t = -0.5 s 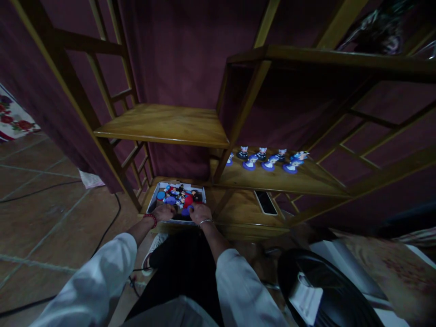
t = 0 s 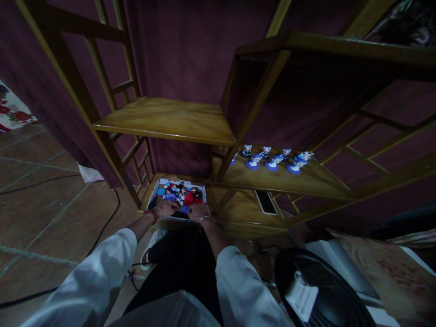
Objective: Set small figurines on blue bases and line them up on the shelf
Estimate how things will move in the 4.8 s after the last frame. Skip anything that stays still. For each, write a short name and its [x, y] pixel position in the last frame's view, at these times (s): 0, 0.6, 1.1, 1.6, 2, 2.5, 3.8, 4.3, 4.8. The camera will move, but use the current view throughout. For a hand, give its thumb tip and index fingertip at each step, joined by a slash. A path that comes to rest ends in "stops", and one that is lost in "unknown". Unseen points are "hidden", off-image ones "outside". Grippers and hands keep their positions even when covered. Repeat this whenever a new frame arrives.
left hand: [175, 212]/[179, 212] [182, 214]/[188, 216] [177, 202]/[183, 199] [170, 196]/[174, 191] [170, 195]/[173, 191] [166, 196]/[169, 193] unknown

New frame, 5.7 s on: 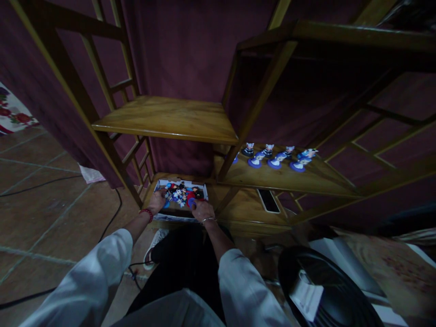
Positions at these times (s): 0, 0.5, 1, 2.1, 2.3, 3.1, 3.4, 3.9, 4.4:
left hand: [164, 198]/[167, 191] [166, 197]/[168, 189] [170, 199]/[172, 188] [166, 192]/[169, 183] [166, 190]/[169, 184] [167, 187]/[168, 183] [173, 194]/[175, 191] [177, 205]/[180, 203] [179, 207]/[181, 205]

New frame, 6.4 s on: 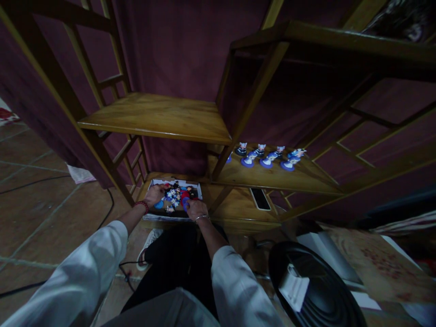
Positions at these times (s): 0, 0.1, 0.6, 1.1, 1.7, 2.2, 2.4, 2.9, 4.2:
left hand: [163, 192]/[167, 189] [167, 194]/[171, 188] [169, 195]/[172, 188] [156, 198]/[162, 193] [169, 202]/[172, 199] [170, 199]/[173, 199] [170, 198]/[173, 197] [166, 196]/[170, 192] [170, 201]/[172, 200]

